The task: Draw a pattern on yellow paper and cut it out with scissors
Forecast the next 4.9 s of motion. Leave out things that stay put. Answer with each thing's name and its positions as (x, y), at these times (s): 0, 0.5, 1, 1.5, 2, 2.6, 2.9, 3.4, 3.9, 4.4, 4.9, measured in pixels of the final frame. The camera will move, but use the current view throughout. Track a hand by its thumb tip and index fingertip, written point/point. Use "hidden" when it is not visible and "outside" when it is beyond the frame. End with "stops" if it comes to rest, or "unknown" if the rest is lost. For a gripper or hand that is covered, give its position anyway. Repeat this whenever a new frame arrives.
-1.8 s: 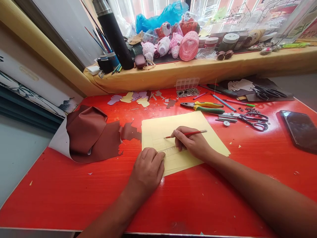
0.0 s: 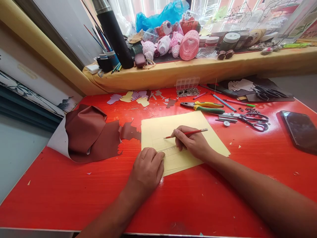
red pencil: (186, 134) (175, 142) stops
right hand: (173, 129)/(174, 139) (162, 141)/(162, 148) (162, 139)/(159, 146) (162, 140)/(160, 147) (162, 140)/(161, 148) (161, 140)/(160, 149) (160, 141)/(160, 150) (161, 141)/(161, 150) stops

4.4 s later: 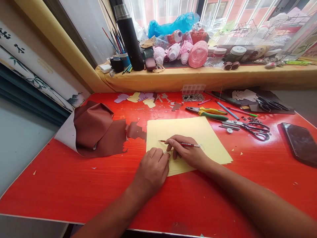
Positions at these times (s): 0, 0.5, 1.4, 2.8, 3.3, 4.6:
red pencil: (179, 143) (179, 143) (194, 137) (192, 138) stops
right hand: (169, 140)/(167, 148) (169, 140)/(167, 148) (184, 130)/(180, 138) (182, 130)/(180, 142) (181, 130)/(180, 143) (180, 130)/(179, 142)

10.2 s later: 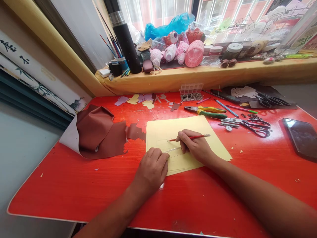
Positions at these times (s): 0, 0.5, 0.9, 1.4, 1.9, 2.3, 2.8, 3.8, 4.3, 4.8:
red pencil: (189, 138) (189, 138) (188, 138) (189, 138) (191, 137) (191, 138) (190, 139) (188, 139) (192, 138) (196, 137)
left hand: (164, 159)/(169, 159) (164, 159)/(169, 159) (164, 159)/(170, 159) (164, 159)/(170, 159) (160, 155)/(163, 154) (162, 158)/(160, 156) (159, 156)/(158, 154) (159, 156)/(158, 154) (159, 155)/(159, 154) (151, 152)/(152, 152)
right hand: (178, 130)/(178, 143) (178, 130)/(178, 143) (177, 130)/(177, 142) (177, 131)/(176, 142) (180, 130)/(178, 140) (180, 130)/(178, 140) (178, 132)/(177, 142) (177, 131)/(177, 144) (181, 130)/(179, 142) (185, 128)/(183, 140)

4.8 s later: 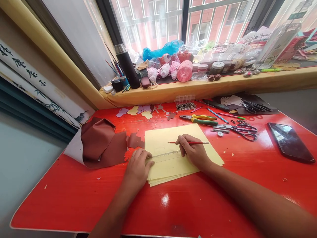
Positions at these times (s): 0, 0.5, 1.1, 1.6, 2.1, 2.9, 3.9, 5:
red pencil: (188, 143) (188, 142) (183, 133) (174, 126) (197, 133) (202, 134) (199, 138) (212, 135)
clear plastic ruler: (166, 157) (166, 155) (172, 172) (186, 173) (183, 154) (186, 162) (185, 171) (185, 157)
stack of yellow paper: (178, 152) (178, 152) (174, 171) (179, 171) (176, 152) stops
left hand: (150, 159)/(151, 159) (156, 163)/(156, 156) (167, 195)/(164, 178) (190, 206)/(183, 182) (194, 178)/(187, 156) (170, 174)/(177, 165) (175, 185)/(179, 166) (194, 174)/(192, 160)
right hand: (178, 135)/(177, 146) (178, 133)/(177, 144) (173, 128)/(172, 131) (164, 124)/(164, 124) (194, 123)/(191, 135) (193, 126)/(190, 137) (190, 130)/(188, 141) (203, 128)/(201, 139)

